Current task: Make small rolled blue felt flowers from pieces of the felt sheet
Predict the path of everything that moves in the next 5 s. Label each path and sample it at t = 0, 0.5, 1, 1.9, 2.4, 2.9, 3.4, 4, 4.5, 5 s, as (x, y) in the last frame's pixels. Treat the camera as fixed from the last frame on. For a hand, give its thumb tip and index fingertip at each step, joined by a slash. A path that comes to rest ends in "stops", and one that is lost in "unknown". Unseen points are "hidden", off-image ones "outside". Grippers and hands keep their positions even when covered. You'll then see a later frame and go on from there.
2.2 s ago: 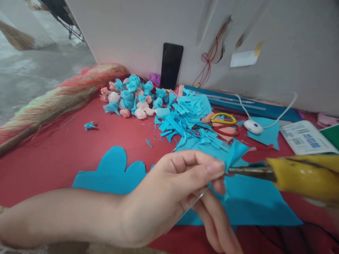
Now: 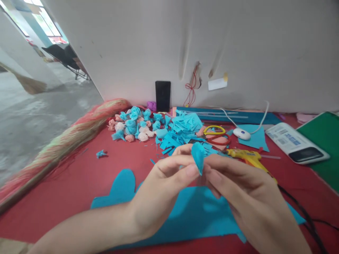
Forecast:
rolled blue felt flower bud: (199, 157) (203, 164) (202, 163) (202, 161) (205, 159) (218, 173) (222, 186) (228, 192) (229, 200) (225, 194)
left hand: (200, 164)/(204, 172) (204, 171)/(208, 182) (202, 174)/(213, 176) (198, 171)/(201, 184) (197, 168)/(201, 177) (209, 175)/(211, 181) (209, 179)/(216, 175) (204, 178)/(212, 180) (214, 190)/(213, 188) (207, 180)/(214, 183)
right hand: (201, 170)/(194, 172) (201, 178)/(201, 177) (204, 182)/(207, 187) (189, 178)/(197, 187) (192, 181)/(196, 183) (191, 178)/(192, 174) (201, 174)/(198, 171) (200, 177)/(205, 188) (201, 181)/(206, 189) (205, 173)/(205, 181)

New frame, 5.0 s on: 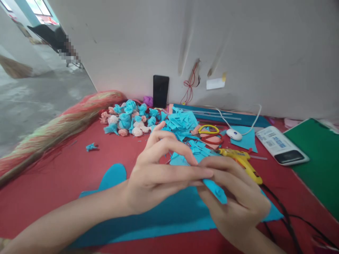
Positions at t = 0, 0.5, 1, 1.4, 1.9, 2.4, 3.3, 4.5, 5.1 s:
rolled blue felt flower bud: (216, 191) (209, 191) (206, 191) (202, 188) (193, 175) (200, 168) (213, 185) (195, 161) (208, 181)
left hand: (200, 177)/(206, 180) (206, 185)/(205, 179) (204, 182)/(204, 181) (202, 180)/(200, 178) (206, 182)/(196, 180) (205, 182)/(196, 178) (197, 170)/(206, 176) (207, 181)/(200, 177) (205, 177)/(202, 180)
right hand: (198, 170)/(197, 178) (196, 170)/(196, 179) (193, 173)/(193, 179) (193, 174)/(193, 182) (193, 175)/(193, 182) (194, 172)/(194, 183) (194, 173)/(188, 175) (196, 175)/(196, 183) (190, 175)/(180, 179)

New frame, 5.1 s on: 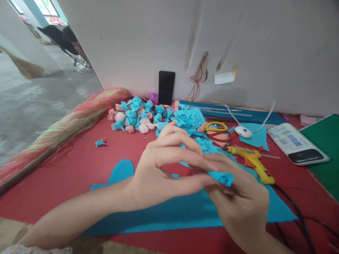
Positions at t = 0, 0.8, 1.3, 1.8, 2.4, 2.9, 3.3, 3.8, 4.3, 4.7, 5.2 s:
rolled blue felt flower bud: (222, 179) (237, 144) (240, 135) (227, 162) (215, 162) (218, 153) (218, 166) (205, 191) (203, 192) (203, 187) (221, 206)
small blue felt petal: hidden (161, 178) (161, 178) (161, 178) (161, 178) (161, 178) (161, 178) (161, 178) (161, 179) (160, 180) (186, 176)
left hand: (219, 174)/(216, 177) (198, 144)/(189, 139) (189, 131)/(178, 135) (188, 136)/(181, 142) (194, 141)/(200, 131) (184, 125)/(170, 148) (170, 164)/(171, 165) (159, 180)/(163, 180) (160, 180)/(164, 182) (158, 173)/(161, 177) (191, 172)/(187, 172)
right hand: (201, 172)/(191, 175) (211, 145)/(207, 145) (214, 144)/(208, 146) (216, 151)/(207, 149) (212, 154)/(194, 150) (200, 152)/(193, 157) (199, 157)/(197, 164) (184, 181)/(182, 185) (185, 178)/(185, 179) (186, 175)/(186, 178) (206, 184)/(200, 185)

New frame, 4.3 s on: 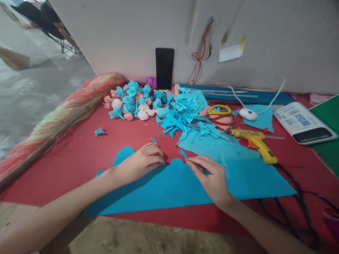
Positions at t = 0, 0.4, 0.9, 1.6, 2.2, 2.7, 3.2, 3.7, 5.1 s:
rolled blue felt flower bud: (207, 173) (207, 169) (231, 184) (288, 185) hidden (269, 186) hidden (266, 208) (227, 151)
left hand: (163, 164)/(166, 166) (161, 158)/(163, 161) (197, 152)/(192, 151) (235, 160)/(247, 164) (238, 173)/(261, 178) (241, 171)/(254, 176) (221, 173)/(260, 183) (214, 184)/(256, 194) (239, 175)/(251, 181)
right hand: (188, 161)/(188, 162) (189, 158)/(189, 162) (212, 163)/(207, 163) (247, 171)/(235, 181) unknown

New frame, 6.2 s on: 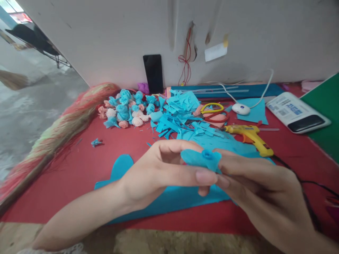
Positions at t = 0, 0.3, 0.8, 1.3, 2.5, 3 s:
rolled blue felt flower bud: (211, 159) (215, 161) (212, 156) (215, 155) (210, 154) (194, 141)
small blue felt petal: (193, 158) (195, 159) (194, 157) (199, 157) (197, 155) (180, 145)
left hand: (221, 180)/(214, 174) (225, 182)/(217, 172) (221, 171)/(212, 167) (223, 169)/(215, 174) (214, 163)/(201, 168) (203, 153)/(186, 164)
right hand: (209, 174)/(215, 201) (204, 170)/(208, 200) (209, 166)/(213, 179) (209, 173)/(215, 185) (198, 167)/(205, 168) (261, 126)/(254, 120)

